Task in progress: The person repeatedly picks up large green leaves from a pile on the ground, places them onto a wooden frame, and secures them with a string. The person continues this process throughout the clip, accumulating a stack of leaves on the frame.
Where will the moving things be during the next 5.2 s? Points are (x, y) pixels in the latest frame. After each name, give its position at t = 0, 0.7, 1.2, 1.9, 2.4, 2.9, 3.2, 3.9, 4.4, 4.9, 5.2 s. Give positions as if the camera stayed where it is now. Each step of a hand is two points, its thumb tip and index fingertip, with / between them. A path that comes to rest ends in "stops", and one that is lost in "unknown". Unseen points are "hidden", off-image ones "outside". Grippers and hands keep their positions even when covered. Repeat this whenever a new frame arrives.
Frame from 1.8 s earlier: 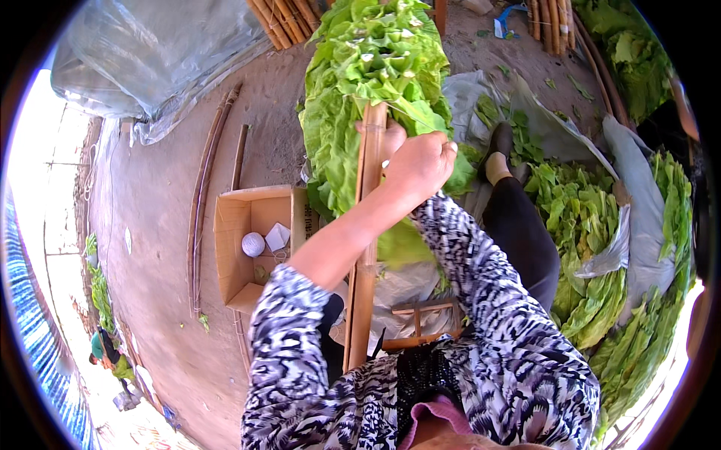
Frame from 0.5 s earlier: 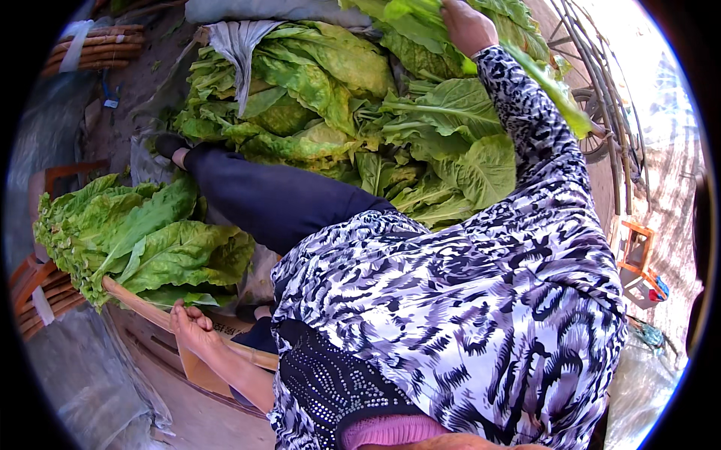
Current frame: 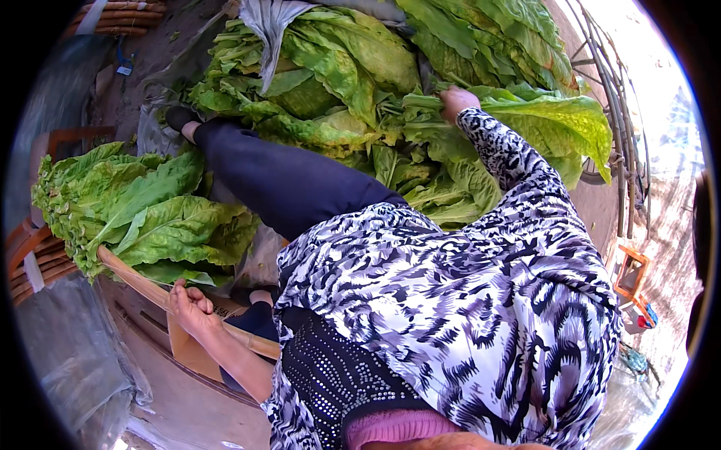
bunch of large green leaves: (530, 118) (88, 136) (160, 240) (169, 241) stops
bunch of large green leaves: hidden hidden hidden hidden (512, 136) (509, 133) (512, 114) (440, 151) (275, 200) (247, 263) (202, 243)
thin white string: hidden hidden (130, 278) (149, 330) (135, 292) (134, 302) (139, 282) (180, 341) (220, 383) (169, 351) (147, 333)
left hand: (175, 287)/(179, 280) (119, 271)/(106, 260) (137, 299)/(138, 290) (204, 430)/(205, 425) (161, 333)/(160, 329) (155, 331)/(163, 324) (158, 306)/(168, 298) (169, 311)/(180, 305) (191, 307)/(182, 288) (161, 381)/(156, 354) (180, 373)/(187, 374)
right hand: (445, 108)/(441, 98) (100, 242)/(97, 247) (125, 257)/(119, 237) (215, 155)/(212, 142) (442, 123)/(444, 118) (439, 106)/(439, 101) (469, 74)/(482, 69) (432, 131)/(442, 113) (230, 199)/(221, 175) (236, 285)/(223, 267) (165, 274)/(162, 264)

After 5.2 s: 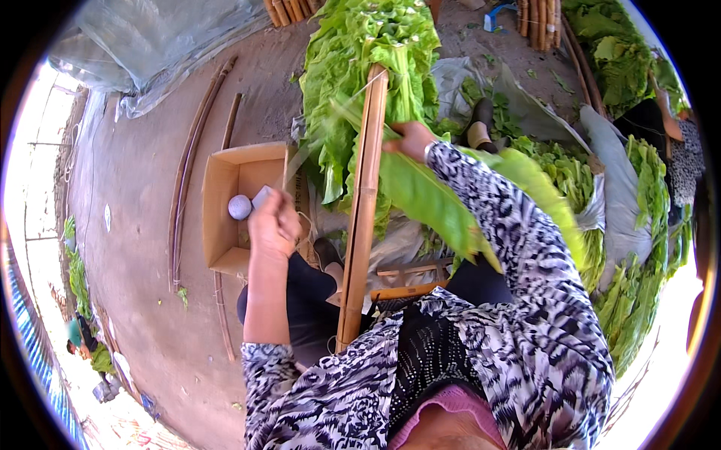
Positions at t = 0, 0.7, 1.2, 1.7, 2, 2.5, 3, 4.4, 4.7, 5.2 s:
bunch of large green leaves: (439, 191) (343, 117) hidden hidden hidden hidden hidden hidden hidden hidden
bunch of large green leaves: hidden hidden (536, 297) (554, 318) (561, 319) (550, 304) (559, 269) (439, 284) (428, 191) (369, 129)
thin white string: (321, 135) (420, 73) (365, 137) (410, 163) (410, 161) hidden hidden (345, 180) (337, 175) (319, 104)
left hand: (275, 188)/(283, 201) (461, 94)/(456, 104) (354, 177)/(366, 173) (400, 197)/(411, 196) (408, 195)/(417, 195) (402, 200)/(411, 201) (417, 198)/(424, 201) (395, 235)/(403, 232) (382, 238)/(378, 212) (303, 120)/(307, 121)
right hand: (389, 148)/(390, 139) (351, 105)/(355, 102) (580, 237)/(581, 235) (536, 265)/(541, 261) (554, 288)/(560, 282) (539, 266)/(543, 262) (552, 254)/(559, 248) (413, 268)/(416, 229) (402, 144)/(400, 129) (349, 102)/(357, 97)

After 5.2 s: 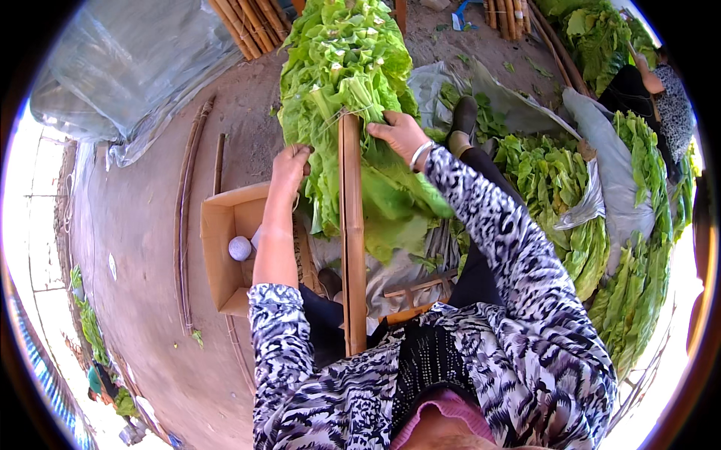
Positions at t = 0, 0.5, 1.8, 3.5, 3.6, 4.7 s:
bunch of large green leaves: (389, 163) (390, 146) (397, 178) stops
bunch of large green leaves: hidden hidden (603, 334) (611, 270) (598, 270) (460, 234)
thin white string: (323, 128) (348, 106) hidden hidden hidden (327, 236)
left hand: (304, 148)/(307, 148) (337, 134)/(342, 135) (370, 233)/(364, 226) (439, 243)/(441, 242) (448, 240)/(449, 238) (308, 263)/(325, 266)
right hand: (367, 130)/(371, 123) (372, 123)/(373, 123) (629, 287)/(635, 280) (622, 246)/(626, 237) (607, 239)/(613, 228) (429, 226)/(428, 210)

